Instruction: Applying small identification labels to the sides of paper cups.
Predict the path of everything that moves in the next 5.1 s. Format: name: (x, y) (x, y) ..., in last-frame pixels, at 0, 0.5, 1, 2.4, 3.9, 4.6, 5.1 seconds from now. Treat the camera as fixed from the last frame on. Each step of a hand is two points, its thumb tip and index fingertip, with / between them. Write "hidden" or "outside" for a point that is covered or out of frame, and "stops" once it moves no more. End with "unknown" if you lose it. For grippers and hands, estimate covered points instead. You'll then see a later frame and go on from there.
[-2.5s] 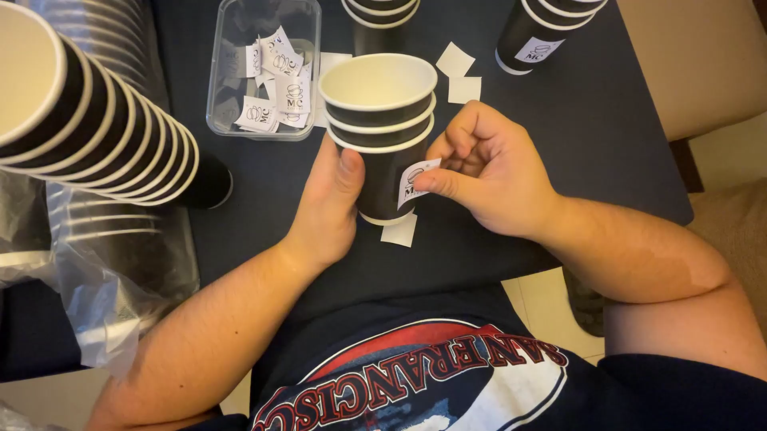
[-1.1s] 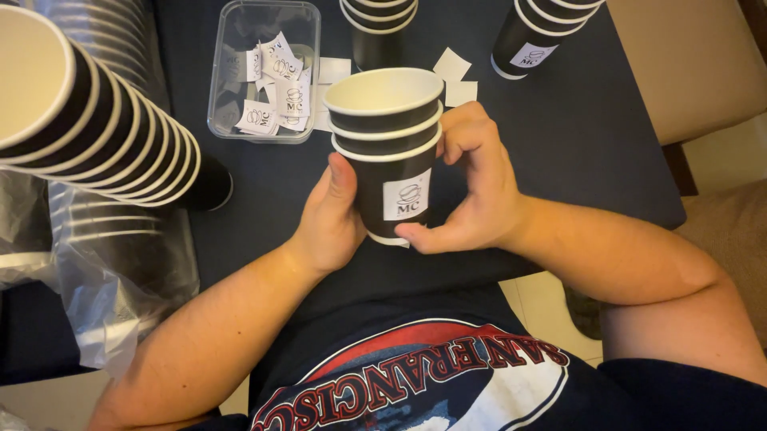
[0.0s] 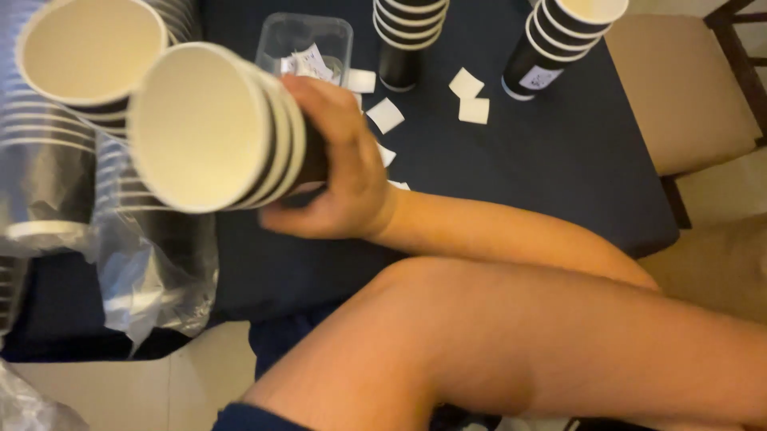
short stack of black paper cups: (228, 132) hidden hidden (433, 165) (421, 117) (441, 98) (434, 101)
black paper cup with MC label: (307, 153) hidden hidden (476, 163) outside stops
white MC sticker label: (307, 188) hidden hidden (472, 194) hidden hidden hidden
left hand: (725, 403)/(708, 377) (508, 263)/(484, 267) (327, 83)/(318, 74) (445, 197)/(419, 108) (412, 151)/(383, 68) (324, 106)/(313, 117) (307, 100)/(317, 90)

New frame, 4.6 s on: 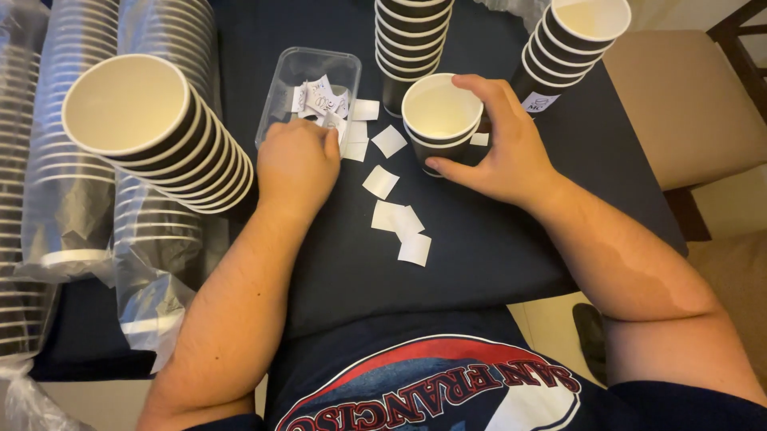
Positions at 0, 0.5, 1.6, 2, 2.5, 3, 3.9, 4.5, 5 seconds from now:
short stack of black paper cups: (442, 123) (436, 126) (460, 142) stops
white MC sticker label: hidden (332, 111) (420, 206) (438, 231) (439, 236) (436, 239) (429, 232) stops
left hand: (333, 133)/(323, 143) (316, 128)/(325, 118) (418, 203)/(416, 201) (425, 213)/(429, 217) (423, 217)/(426, 219) (421, 219)/(425, 225) (410, 223)/(423, 226) stops
right hand: (432, 163)/(457, 83) (431, 165)/(457, 91) (424, 223)/(428, 212) (432, 245)/(435, 222) (437, 248)/(434, 229) (437, 251)/(433, 236) stops

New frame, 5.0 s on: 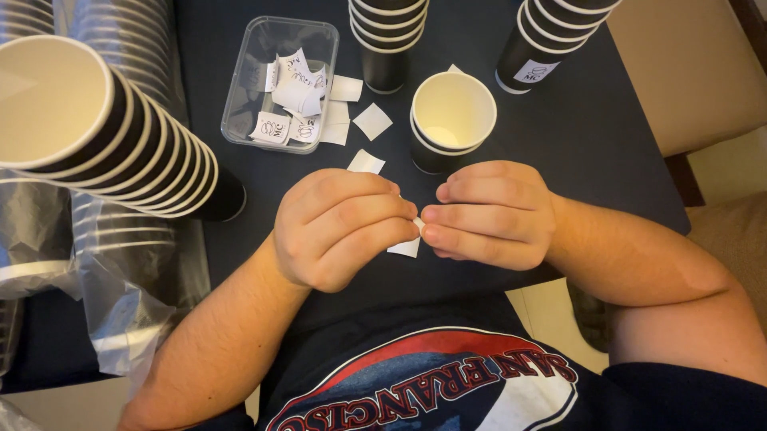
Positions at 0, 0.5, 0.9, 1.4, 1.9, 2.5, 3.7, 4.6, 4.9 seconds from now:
white MC sticker label: (419, 224) (420, 224) (419, 224) (421, 221) (420, 222) (419, 224) (425, 239) (415, 233) (412, 227)
left hand: (401, 221)/(412, 221) (403, 223)/(411, 220) (401, 222)/(412, 219) (409, 217)/(413, 217) (407, 217)/(412, 220) (396, 224)/(412, 223) (395, 240)/(421, 233) (395, 224)/(410, 227) (407, 213)/(411, 216)
right hand: (432, 242)/(423, 232) (435, 240)/(424, 231) (438, 237)/(424, 229) (443, 236)/(426, 228) (443, 236)/(427, 229) (441, 240)/(424, 232) (427, 255)/(424, 241) (425, 253)/(417, 247) (423, 249)/(415, 242)

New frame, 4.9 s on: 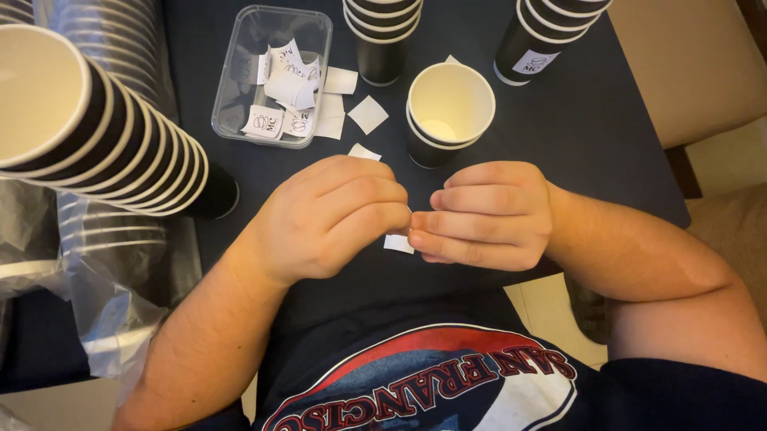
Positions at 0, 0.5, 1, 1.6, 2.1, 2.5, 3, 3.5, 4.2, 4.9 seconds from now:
white MC sticker label: (410, 223) (409, 227) (409, 228) (411, 229) (451, 201) (450, 188) stops
left hand: (404, 209)/(408, 212) (396, 220)/(404, 223) (391, 227)/(406, 232) (395, 225)/(406, 226) (423, 204)/(420, 197) (410, 197)/(415, 199) (409, 194)/(412, 198) (408, 195)/(409, 201) (411, 199)/(421, 201) (411, 203)/(415, 202)
right hand: (421, 246)/(413, 239) (424, 249)/(413, 242) (423, 253)/(412, 244) (421, 248)/(413, 239) (431, 210)/(429, 194) (428, 191)/(424, 178) (422, 192)/(421, 184) (422, 196)/(421, 193) stops

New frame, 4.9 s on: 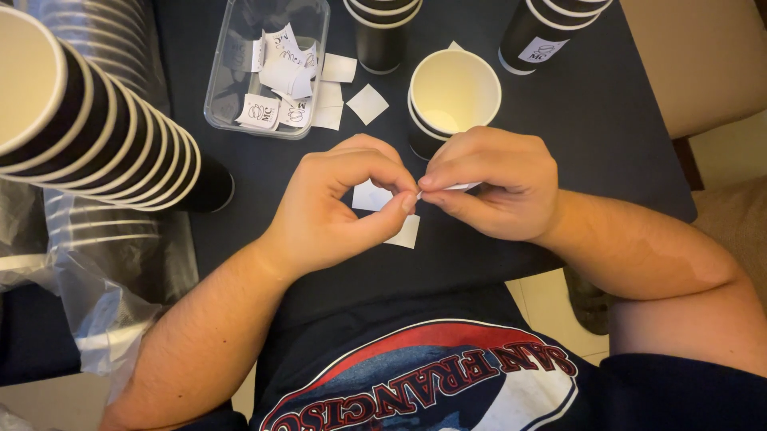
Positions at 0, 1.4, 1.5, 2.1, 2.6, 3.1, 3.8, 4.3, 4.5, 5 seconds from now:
short stack of black paper cups: (453, 98) (453, 98) (453, 98) (453, 98) (453, 98) (453, 98) (408, 123) (356, 131) (359, 125) (364, 123)
white MC sticker label: (453, 187) (432, 191) (418, 202) (409, 205) (420, 207) (524, 113) (486, 21) (493, 119) (443, 147) (445, 133)
left hand: (412, 195)/(416, 195) (414, 200)/(409, 202) (410, 201)/(410, 202) (410, 206)/(419, 207) (408, 203)/(415, 204) (343, 156)/(342, 156) (423, 175)/(379, 88) (288, 102)/(357, 65) (296, 100)/(355, 69) (307, 108)/(348, 71)
right hand: (428, 191)/(427, 184) (418, 198)/(418, 175) (418, 198)/(415, 183) (420, 201)/(411, 206) (426, 208)/(425, 213) (551, 122)/(589, 85) (481, 138)/(538, 40) (517, 109)/(506, 102) (472, 134)/(463, 127) (467, 123)/(456, 120)

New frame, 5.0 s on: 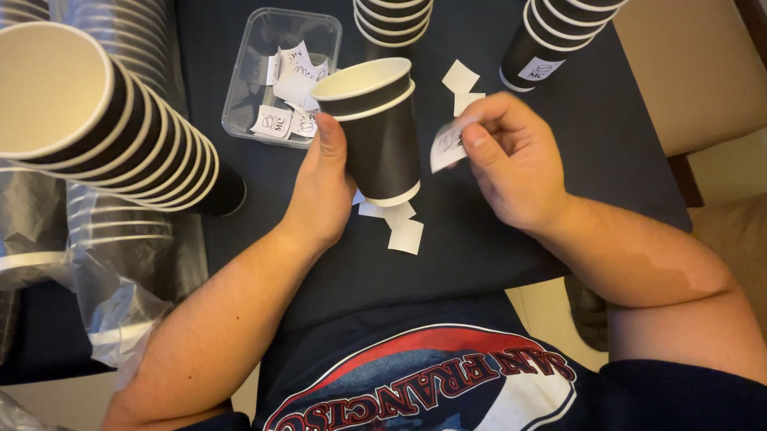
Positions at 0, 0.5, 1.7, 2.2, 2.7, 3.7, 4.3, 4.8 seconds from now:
short stack of black paper cups: (374, 132) (370, 128) (375, 123) (378, 123) (412, 143) (397, 160) (409, 142) (400, 155)
white MC sticker label: (451, 144) (440, 153) (416, 157) (426, 160) (449, 183) (409, 192) (434, 188) (442, 187)
left hand: (321, 117)/(360, 84) (322, 117)/(364, 82) (341, 131)/(349, 65) (358, 169)/(346, 87) (391, 191)/(387, 112) (326, 139)/(391, 116) (379, 189)/(369, 98) (415, 216)/(374, 98)
right hand: (471, 135)/(461, 131) (452, 155)/(450, 147) (419, 164)/(422, 159) (414, 170)/(424, 161) (413, 195)/(451, 176) (409, 218)/(449, 194) (402, 207)/(440, 164) (409, 213)/(420, 115)

